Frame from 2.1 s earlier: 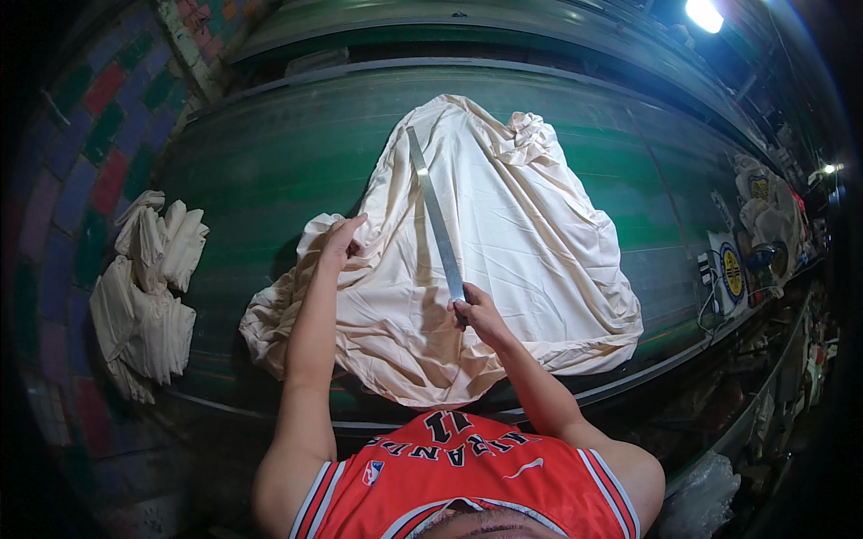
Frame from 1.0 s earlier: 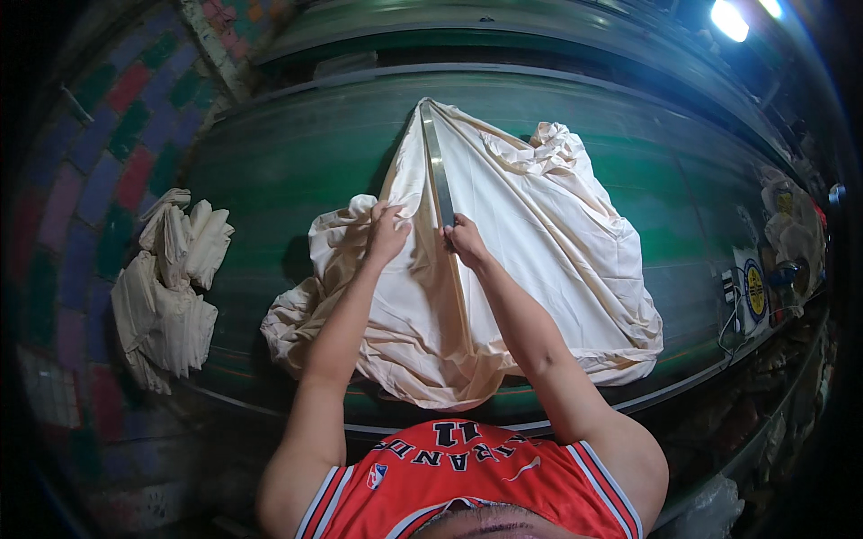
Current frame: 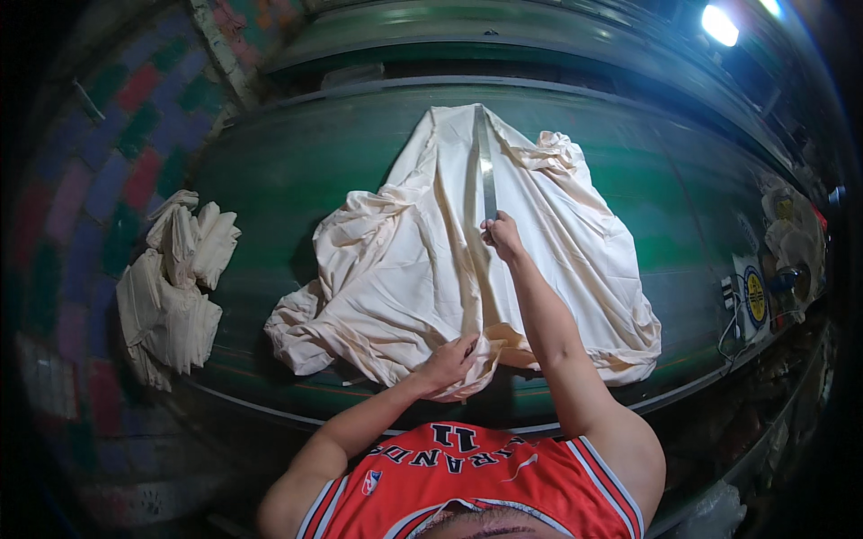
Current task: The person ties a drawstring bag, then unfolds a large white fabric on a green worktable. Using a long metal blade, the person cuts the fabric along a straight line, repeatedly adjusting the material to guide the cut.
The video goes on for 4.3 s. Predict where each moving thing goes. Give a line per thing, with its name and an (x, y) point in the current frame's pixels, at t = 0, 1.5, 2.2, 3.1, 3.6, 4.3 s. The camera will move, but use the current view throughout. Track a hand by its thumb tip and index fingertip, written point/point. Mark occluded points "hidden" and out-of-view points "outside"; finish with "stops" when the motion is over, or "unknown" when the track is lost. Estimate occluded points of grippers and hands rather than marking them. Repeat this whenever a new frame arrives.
shorter metal blade: (487, 175) (469, 194) (452, 172) (670, 318) (723, 302) (744, 261)
left hand: (476, 354)/(477, 335) (409, 223)/(402, 204) (441, 286)/(444, 274) (617, 385)/(618, 378) (697, 365)/(695, 362) (718, 346)/(715, 343)
right hand: (489, 221)/(484, 220) (479, 255)/(473, 252) (462, 218)/(457, 216) (643, 388)/(642, 375) (712, 343)/(712, 337) (731, 319)/(736, 313)

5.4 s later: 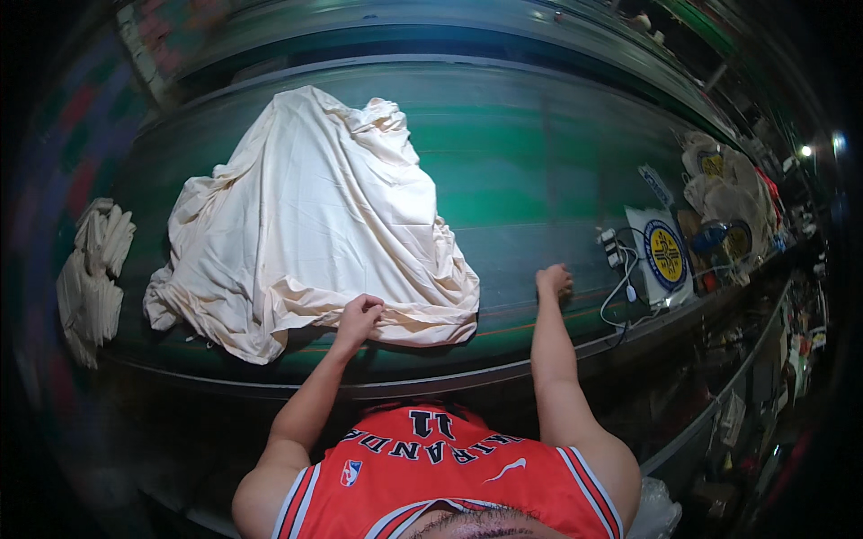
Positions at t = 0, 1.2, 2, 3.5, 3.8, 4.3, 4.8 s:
large white fabric: (317, 229) (234, 247) (206, 260) (249, 223) (239, 238) (249, 245) (252, 230)
long metal blade with dark handle: (554, 189) (282, 249) (243, 244) (231, 207) (226, 226) (228, 224) (227, 203)
left hand: (383, 307)/(385, 306) (236, 306)/(239, 301) (207, 352)/(217, 344) (199, 175)/(202, 174) (191, 199)/(194, 195) (200, 208)/(200, 203) (199, 181)/(198, 173)
right hand: (547, 274)/(562, 271) (254, 356)/(259, 361) (219, 333)/(222, 336) (227, 317)/(234, 317) (231, 329)/(238, 327) (234, 318)/(242, 315) (238, 296)/(245, 293)

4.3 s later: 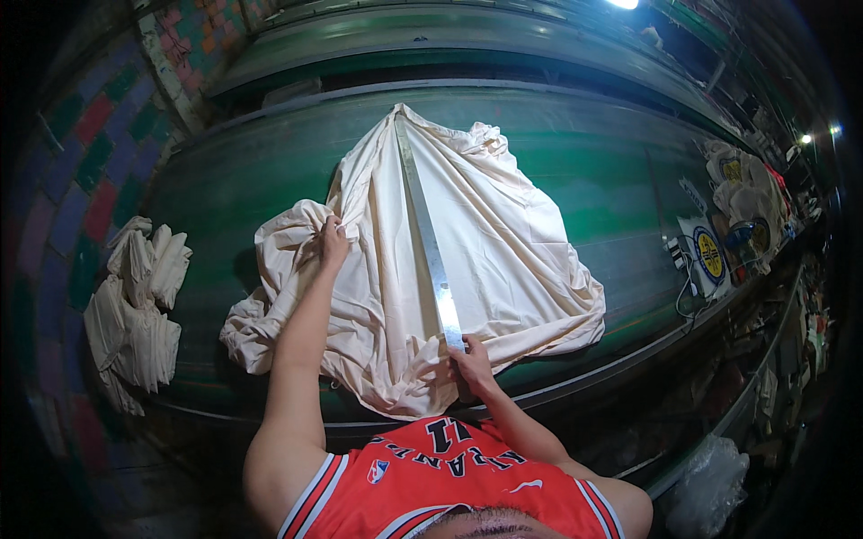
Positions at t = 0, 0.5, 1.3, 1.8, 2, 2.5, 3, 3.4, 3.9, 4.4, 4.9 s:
large white fabric: (415, 267) (417, 251) (426, 259) (419, 243) (414, 240) (411, 227) (414, 257) (408, 265) (406, 266) (413, 285) (405, 283)
long metal blade with dark handle: (430, 243) (428, 228) (431, 232) (418, 221) (413, 215) (412, 197) (423, 203) (411, 217) stops
left hand: (341, 227)/(339, 220) (337, 195)/(331, 186) (345, 213)/(338, 201) (360, 193)/(353, 182) (361, 181)/(352, 169) (419, 294)/(419, 283) (438, 373)/(441, 360) (427, 392)/(427, 366) (404, 385)/(410, 378) (404, 421)/(408, 410) (341, 357)/(319, 347)
right hand: (450, 346)/(452, 341) (450, 321)/(451, 318) (459, 329)/(460, 327) (436, 299)/(438, 297) (427, 291)/(429, 288) (424, 261)/(427, 261) (443, 278)/(441, 275) (430, 293)/(423, 280) (477, 361)/(473, 343) (503, 373)/(497, 374) (430, 396)/(423, 382)

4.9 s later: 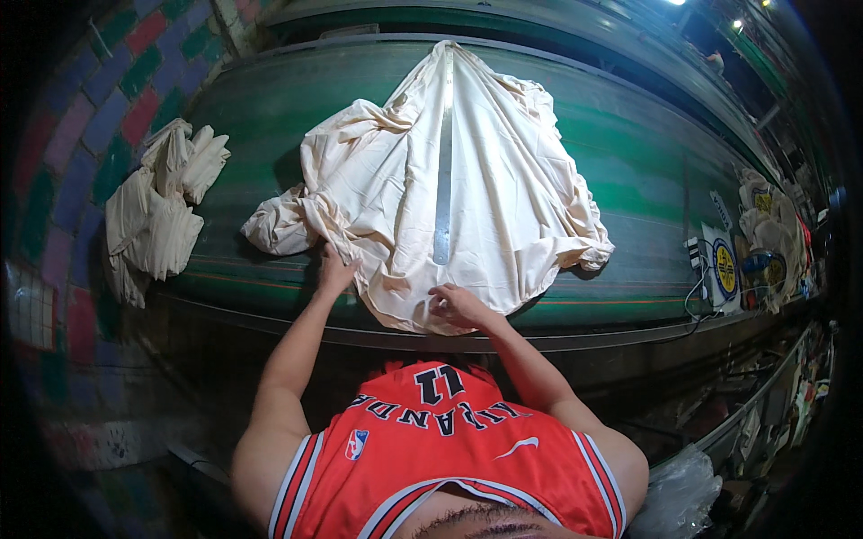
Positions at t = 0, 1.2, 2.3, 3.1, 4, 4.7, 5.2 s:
large white fabric: (434, 195) (416, 192) (462, 177) (408, 167) (398, 168) (391, 188) (382, 181)
left hand: (355, 259)/(335, 247) (370, 274)/(368, 262) (435, 261)/(442, 251) (405, 266)/(411, 254) (378, 242)/(383, 236) (412, 380)/(418, 375) (374, 298)/(408, 316)
right hand: (435, 310)/(431, 295) (417, 318)/(411, 306) (464, 313)/(474, 314) (403, 249)/(410, 245) (439, 358)/(447, 359) (478, 289)/(480, 280) (388, 332)/(395, 310)

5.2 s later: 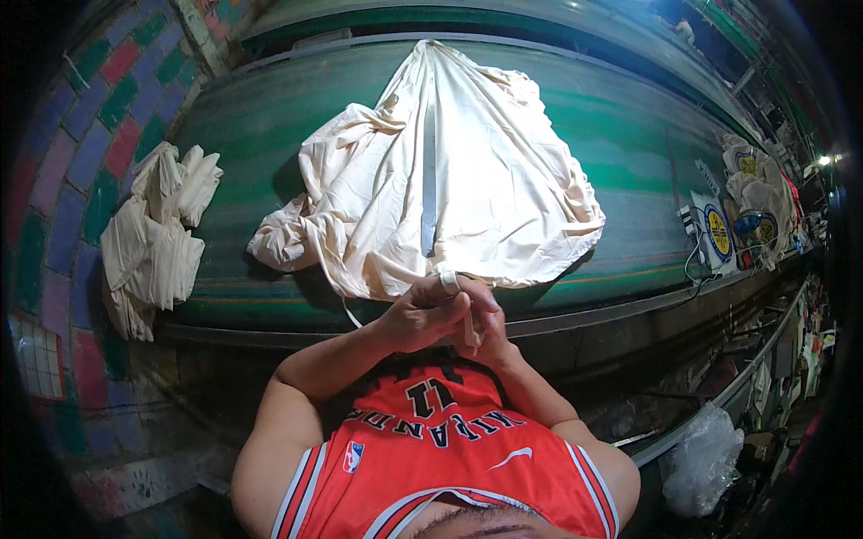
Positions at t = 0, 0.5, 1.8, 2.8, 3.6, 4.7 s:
large white fabric: (434, 182) (442, 179) (443, 185) (385, 147) (372, 145) (320, 123)
long metal blade with dark handle: (429, 159) (429, 159) (429, 159) (414, 133) (422, 138) (347, 151)
left hand: (454, 295)/(486, 307) (465, 336)/(473, 326) (366, 226)/(361, 226) (301, 121)/(307, 126) (244, 137)/(229, 133) (221, 107)/(220, 101)
right hand: (447, 328)/(453, 306) (538, 309)/(534, 315) (459, 266)/(460, 269) (395, 198)/(412, 192) (397, 219)/(411, 227) (352, 239)/(355, 248)

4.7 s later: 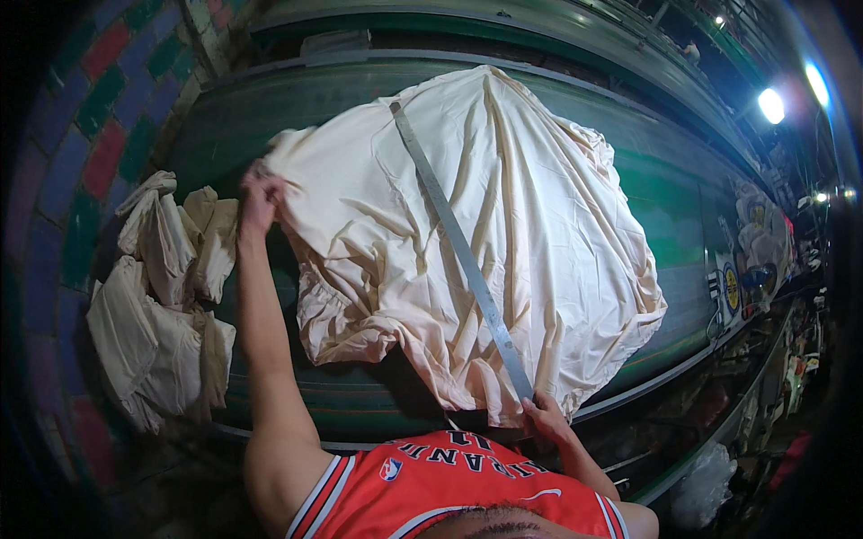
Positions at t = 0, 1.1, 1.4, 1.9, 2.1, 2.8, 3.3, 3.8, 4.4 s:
large white fabric: (465, 243) (511, 258) (507, 262) (501, 258) (500, 263) (497, 257) (499, 249) (503, 248) (506, 255)
long metal blade with dark handle: (461, 253) (501, 286) (490, 284) (487, 275) (476, 267) (492, 269) (474, 258) (468, 251) (455, 244)
left hand: (279, 181)/(275, 171) (347, 184)/(333, 177) (322, 197)/(309, 188) (321, 206)/(305, 194) (330, 218)/(316, 200) (385, 282)/(364, 260) (336, 259)/(314, 246) (364, 283)/(348, 260) (387, 303)/(386, 302)
right hand: (523, 401)/(523, 407) (532, 408)/(534, 421) (522, 398)/(526, 410) (524, 395)/(525, 407) (510, 382)/(511, 396) (514, 373)/(513, 389) (488, 336)/(489, 352) (479, 333)/(478, 348) (466, 320)/(465, 334)

